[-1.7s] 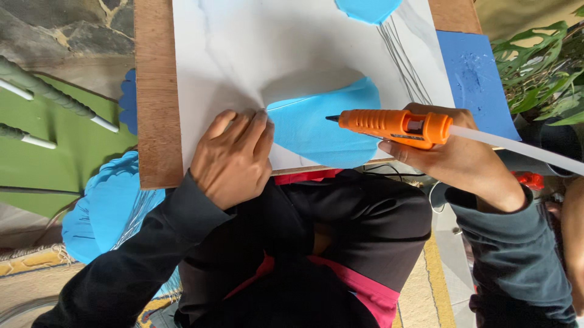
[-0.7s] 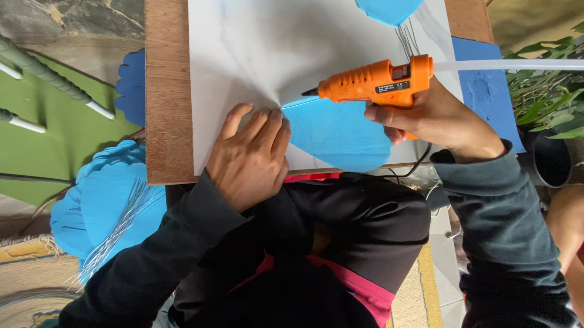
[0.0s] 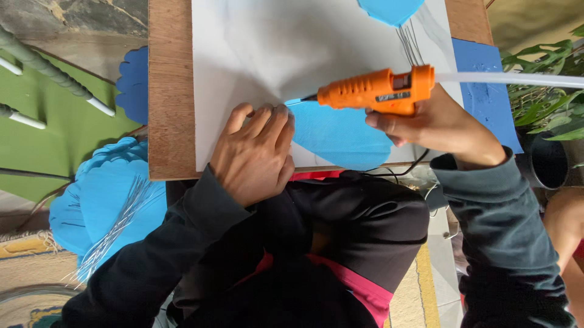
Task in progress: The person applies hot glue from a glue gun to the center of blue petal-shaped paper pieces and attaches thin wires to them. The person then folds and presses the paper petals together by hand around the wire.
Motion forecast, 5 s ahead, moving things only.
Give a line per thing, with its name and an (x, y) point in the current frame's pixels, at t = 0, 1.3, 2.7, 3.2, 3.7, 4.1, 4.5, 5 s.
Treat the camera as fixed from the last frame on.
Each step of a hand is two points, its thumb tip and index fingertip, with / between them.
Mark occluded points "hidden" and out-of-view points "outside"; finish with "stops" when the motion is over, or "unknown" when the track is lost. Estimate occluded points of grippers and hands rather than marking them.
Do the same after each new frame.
orange hot glue gun: (385, 92) (350, 100) (346, 95) (349, 95) (360, 96) (479, 41) (545, 96) (533, 86)
light blue paper petal with wire: (339, 133) (329, 137) (326, 136) (328, 136) (330, 135) (341, 127) (349, 123) (355, 104)
left hand: (285, 148)/(286, 116) (273, 144)/(279, 121) (272, 142)/(279, 119) (272, 141)/(279, 120) (276, 139)/(279, 115) (275, 143)/(280, 121) (280, 116)/(290, 99) (262, 104)/(282, 83)
right hand: (367, 120)/(358, 107) (341, 120)/(345, 107) (335, 119)/(343, 102) (339, 118)/(345, 100) (350, 122)/(351, 96) (439, 82)/(423, 80) (515, 126)/(509, 129) (539, 130)/(532, 130)

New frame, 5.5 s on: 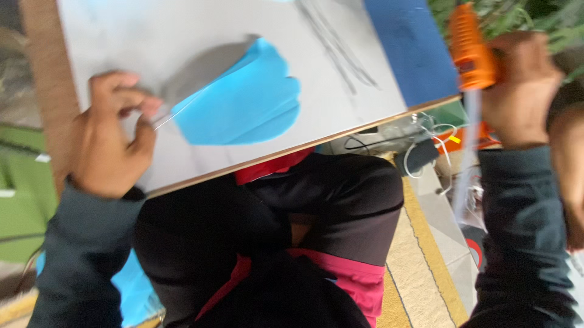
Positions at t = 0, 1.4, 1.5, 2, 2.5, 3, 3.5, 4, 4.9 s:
orange hot glue gun: (473, 56) (422, 61) stops
light blue paper petal with wire: (242, 100) (226, 146) (221, 146) (230, 163) (222, 173) (229, 165) (310, 184) (334, 197) (345, 201)
left hand: (141, 117)/(143, 96) (181, 150)/(166, 134) (178, 148)/(160, 133) (187, 141)/(197, 134) (195, 145)/(207, 139) (178, 131)/(182, 164) (248, 102)/(282, 126) (349, 137)/(356, 124) (378, 123)/(370, 133)
right hand: (482, 62)/(497, 45) (229, 153)/(211, 120) (228, 132)/(198, 111) (204, 137)/(198, 126) (216, 139)/(184, 149) (242, 159)/(202, 124) (327, 144)/(321, 148) (353, 166)/(352, 173) (363, 169)/(361, 178)

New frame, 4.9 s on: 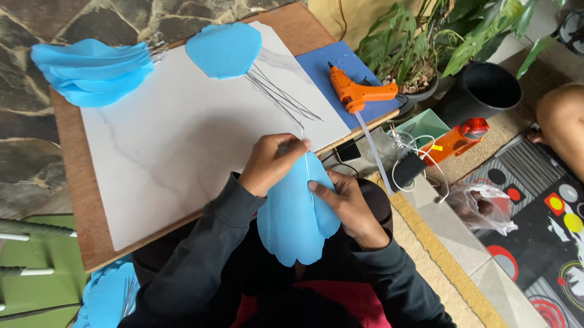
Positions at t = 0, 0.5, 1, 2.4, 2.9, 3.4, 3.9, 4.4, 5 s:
orange hot glue gun: (353, 92) (353, 92) (353, 92) (353, 92) (353, 92) (353, 92) (353, 92) (353, 92) (379, 90)
light blue paper petal with wire: (297, 210) (298, 211) (271, 211) (229, 166) (222, 158) (200, 152) (198, 146) (214, 148) (214, 148)
left hand: (308, 143)/(307, 152) (309, 149)/(309, 157) (221, 139)/(252, 154) (32, 216)/(79, 191) (134, 191)/(138, 182) (164, 180)/(169, 166) (165, 182)/(171, 166) (142, 178)/(159, 164) (346, 174)/(350, 164)
right hand: (302, 179)/(304, 187) (303, 182)/(299, 180) (294, 185)/(283, 179) (207, 139)/(200, 129) (191, 145)/(181, 136) (198, 152)/(194, 148) (205, 150)/(182, 142) (382, 102)/(364, 73) (396, 98)/(389, 78)

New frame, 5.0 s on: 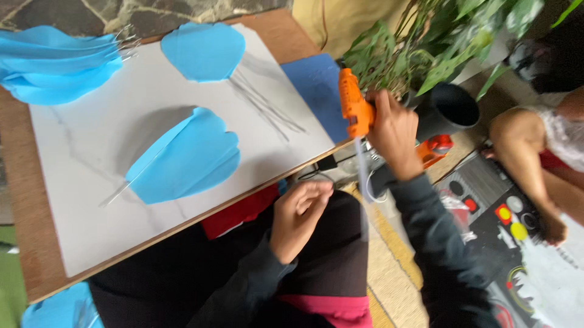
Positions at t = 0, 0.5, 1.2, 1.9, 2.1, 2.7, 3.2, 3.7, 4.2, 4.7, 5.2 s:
orange hot glue gun: (356, 109) (355, 147) (352, 154) (346, 160) (345, 158) (342, 162) (330, 162) (315, 160) (279, 132) (173, 162) (154, 164)
light blue paper petal with wire: (187, 158) (187, 158) (187, 158) (187, 158) (187, 158) (187, 158) (187, 158) (187, 158) (187, 158) (176, 159) (185, 172)
left hand: (325, 194)/(329, 184) (349, 195)/(346, 192) (340, 203)/(346, 207) (334, 211)/(331, 212) (329, 204)/(333, 211) (323, 206)/(327, 212) (313, 205)/(320, 207) (302, 206)/(309, 205) (121, 236)/(120, 227) (94, 216)/(106, 202) (93, 222)/(107, 210)
right hand: (371, 118)/(367, 99) (363, 138)/(373, 132) (362, 146)/(371, 139) (358, 154)/(368, 146) (358, 155)/(368, 148) (354, 159)/(367, 155) (350, 160)/(349, 156) (321, 157)/(333, 153) (264, 149)/(278, 130) (177, 186)/(181, 171) (159, 186)/(161, 173)

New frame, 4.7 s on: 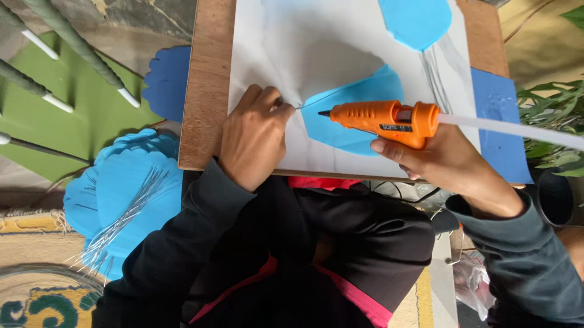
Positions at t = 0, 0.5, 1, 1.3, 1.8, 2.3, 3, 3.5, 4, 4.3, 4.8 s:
orange hot glue gun: (391, 122) (371, 113) (368, 111) (365, 112) (366, 112) (370, 111) (376, 114) (384, 115) (395, 120) (392, 120) (390, 116)
light blue paper petal with wire: (351, 109) (350, 127) (347, 127) (347, 128) (349, 127) (350, 125) (351, 122) stops
right hand: (376, 147)/(375, 130) (359, 136)/(356, 121) (355, 136)/(352, 123) (352, 137)/(366, 141) (354, 137)/(354, 125) (358, 135)/(360, 125) (362, 134)/(365, 118) (371, 134)/(390, 137) (379, 140)/(387, 123) (378, 139)/(388, 123) (377, 135)/(386, 124)

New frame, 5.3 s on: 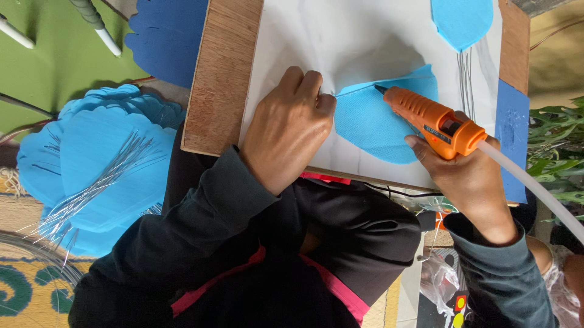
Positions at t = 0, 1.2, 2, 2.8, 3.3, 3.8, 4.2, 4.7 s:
orange hot glue gun: (433, 123) (438, 121) (442, 136) (512, 154) (532, 158) stops
light blue paper petal with wire: (381, 117) (381, 115) (387, 114) (404, 113) (402, 115) (374, 127) stops
left hand: (296, 104)/(310, 117) (294, 104)/(308, 118) (296, 102)/(309, 113) (322, 99)/(340, 88) (320, 96)/(339, 89) (311, 102)/(337, 95) (314, 100)/(341, 95) (316, 99)/(343, 99)
right hand: (414, 141)/(415, 117) (417, 137)/(426, 129) (429, 152)/(457, 139) (516, 180)/(536, 150) (514, 143)/(517, 123) (394, 101)/(368, 88) (391, 100)/(364, 98) (392, 105)/(358, 99)

